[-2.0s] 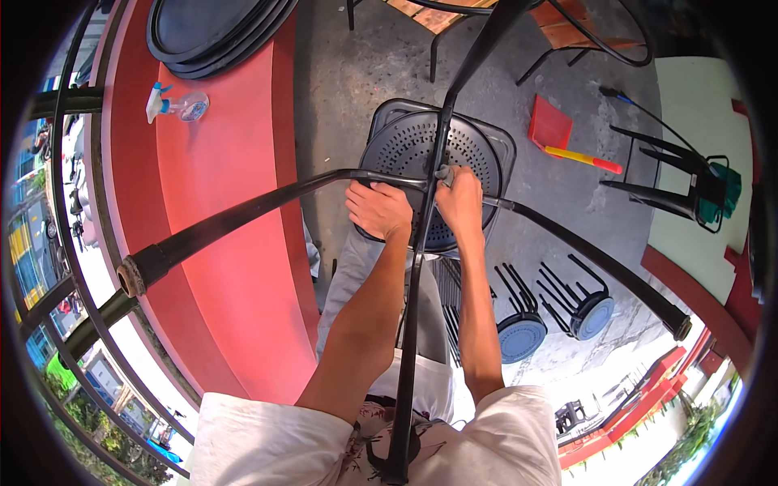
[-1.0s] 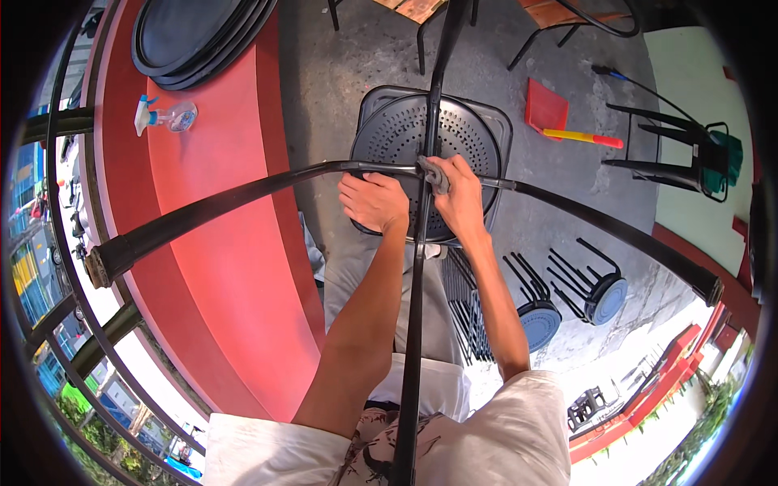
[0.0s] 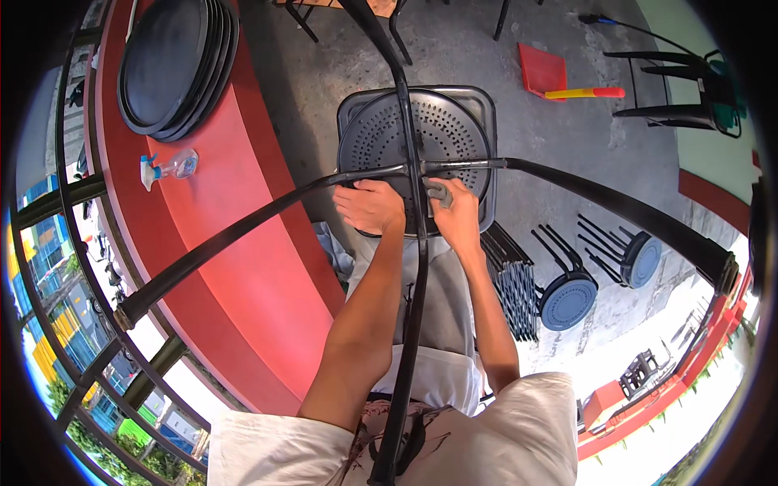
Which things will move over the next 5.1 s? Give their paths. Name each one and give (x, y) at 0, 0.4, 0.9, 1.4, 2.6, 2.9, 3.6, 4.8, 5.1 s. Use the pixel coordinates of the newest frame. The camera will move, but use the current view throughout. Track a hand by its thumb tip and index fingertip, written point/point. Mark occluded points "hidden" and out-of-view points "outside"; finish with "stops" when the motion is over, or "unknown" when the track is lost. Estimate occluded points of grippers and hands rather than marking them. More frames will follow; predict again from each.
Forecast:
grey cleaning cloth: (439, 193) (439, 213) (418, 188) (426, 180) (430, 230) (430, 248) (349, 213) (384, 198) (381, 209)
left hand: (356, 183)/(345, 189) (358, 183)/(345, 190) (368, 179)/(354, 183) (376, 171)/(361, 172) (373, 166)/(356, 165) (372, 171)/(354, 170) (382, 116)/(374, 68) (386, 110)/(393, 84) (386, 111)/(398, 87)
right hand: (435, 197)/(434, 180) (439, 218)/(436, 201) (425, 193)/(424, 186) (438, 184)/(441, 180) (424, 246)/(423, 236) (415, 252)/(416, 243) (340, 203)/(343, 197) (379, 199)/(391, 192) (375, 204)/(388, 199)

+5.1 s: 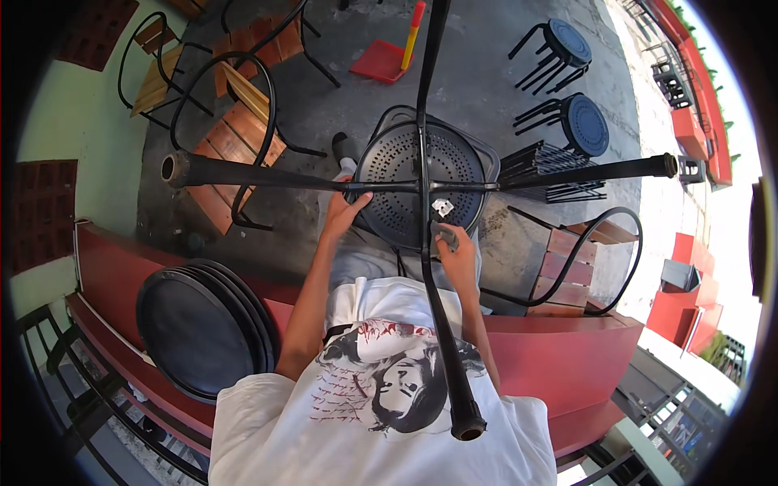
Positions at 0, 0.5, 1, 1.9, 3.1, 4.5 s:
grey cleaning cloth: (445, 236) (444, 238) (445, 235) (446, 235) (449, 234) (440, 206)
left hand: (368, 193)/(353, 175) (370, 192)/(353, 177) (369, 190)/(354, 175) (364, 207)/(347, 194) stops
right hand: (439, 239)/(441, 226) (440, 236)/(440, 225) (440, 236)/(441, 225) (442, 237)/(441, 226) (445, 237)/(446, 231) (438, 210)/(436, 195)

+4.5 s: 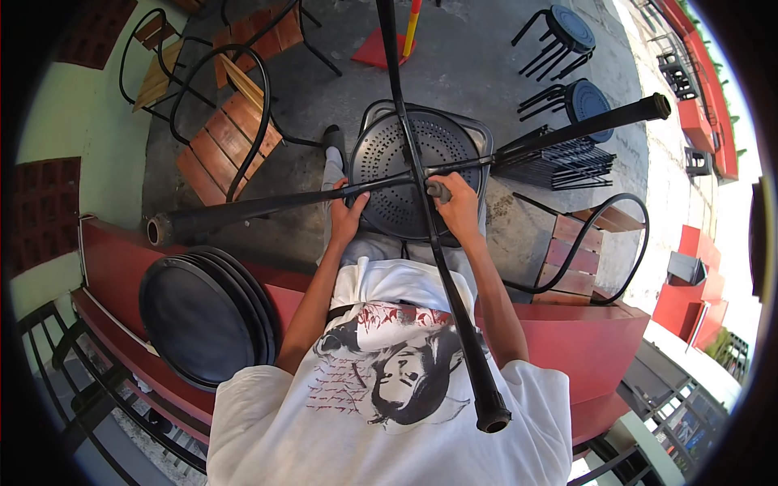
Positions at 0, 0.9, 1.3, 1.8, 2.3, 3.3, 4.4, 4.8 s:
black metal stool with round perforated seat: (416, 175) (420, 174) (419, 174) (417, 174) (415, 174) (417, 174) (417, 160) (416, 159)
grey cleaning cloth: (438, 191) (423, 218) (418, 196) (432, 210) (430, 215) (455, 238) (445, 234) (432, 216)
left hand: (365, 193)/(347, 178) (368, 194)/(352, 178) (368, 192)/(350, 177) (365, 192)/(349, 177) (363, 193)/(346, 178) (364, 193)/(347, 177) (426, 274)/(441, 262) (415, 261)/(421, 255)
right hand: (436, 195)/(434, 179) (425, 226)/(424, 213) (424, 202)/(420, 189) (436, 213)/(423, 202) (432, 222)/(424, 209) (450, 240)/(445, 226) (433, 231)/(433, 221) (423, 218)/(425, 206)

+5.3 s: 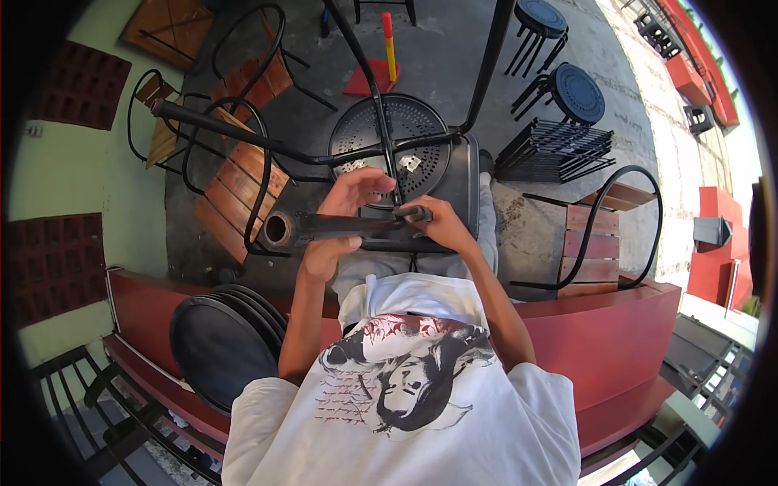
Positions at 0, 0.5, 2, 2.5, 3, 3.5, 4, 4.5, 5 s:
black metal stool with round perforated seat: (388, 148) (389, 149) (385, 130) (346, 119) (324, 97) (346, 96) (322, 107) (306, 106) (304, 106)
grey cleaning cloth: (416, 215) (417, 216) hidden hidden (422, 189) (403, 187) (392, 179) (381, 162) (382, 164)
left hand: (364, 240)/(384, 175) (122, 221)/(244, 20) (399, 232)/(469, 195) (390, 158)/(437, 116) (378, 117)/(415, 68) (363, 78)/(390, 38) (254, 11)/(353, 8) (224, 11)/(364, 1) (238, 6)/(376, 1)
right hand: (413, 220)/(404, 207) (411, 219)/(406, 204) (409, 219)/(408, 212) (401, 201)/(396, 197) (392, 187)/(386, 180) (385, 186)/(382, 176) (377, 174)/(374, 163) (363, 158)/(365, 144) (361, 162)/(363, 147)

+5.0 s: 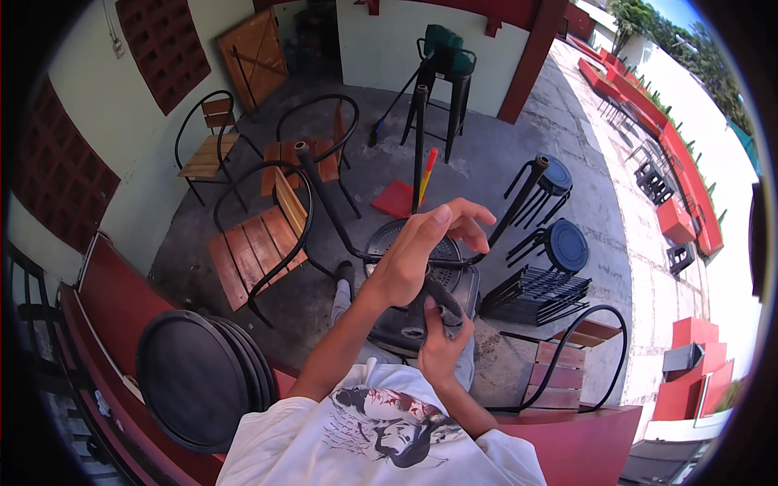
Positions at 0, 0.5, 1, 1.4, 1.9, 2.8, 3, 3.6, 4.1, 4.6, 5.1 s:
black metal stool with round perforated seat: (417, 259) (416, 258) (418, 259) (420, 267) (409, 271) (410, 263) (407, 260) (407, 260) (393, 262) (383, 260) (396, 258)
grey cleaning cloth: (439, 304) (437, 302) (435, 296) (431, 311) (455, 301) (412, 333) (418, 335) (443, 322) (460, 291) (538, 283) (439, 296)
right hand: (427, 299)/(427, 288) (433, 291)/(433, 277) (420, 292)/(425, 276) (420, 303)/(428, 273) (446, 304)/(446, 293) (412, 329)/(412, 320) (417, 331)/(416, 322) (439, 321)/(442, 302) (458, 288)/(464, 275) (536, 288)/(534, 263) (444, 303)/(436, 294)

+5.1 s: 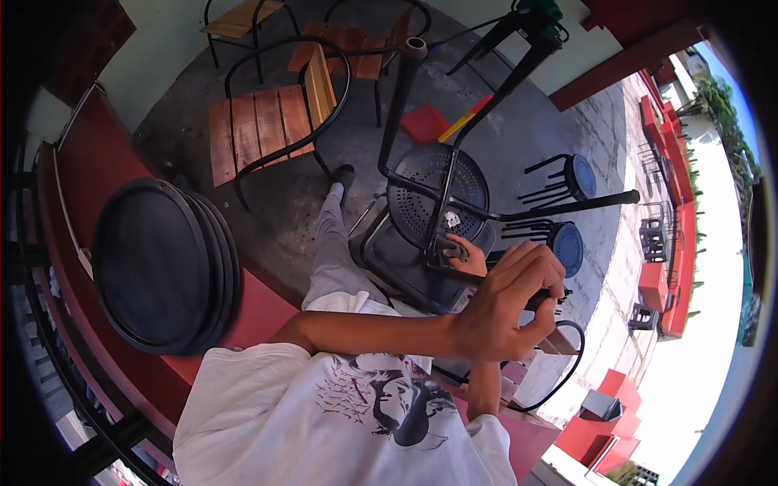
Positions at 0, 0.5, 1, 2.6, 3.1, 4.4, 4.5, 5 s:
black metal stool with round perforated seat: (440, 196) (432, 194) (452, 200) (466, 217) (445, 207) (448, 217) (446, 212) (452, 218)
grey cleaning cloth: (450, 248) (439, 258) hidden hidden hidden hidden hidden (565, 289)
left hand: (542, 303)/(552, 293) (547, 315)/(533, 251) (538, 318)/(565, 236) (547, 276)/(539, 264) (555, 264)/(548, 255) (540, 319)/(563, 292) (540, 314)/(571, 257) (543, 319)/(544, 235)
right hand: (453, 257)/(448, 244) (443, 267)/(427, 254) (470, 288)/(470, 248) unknown

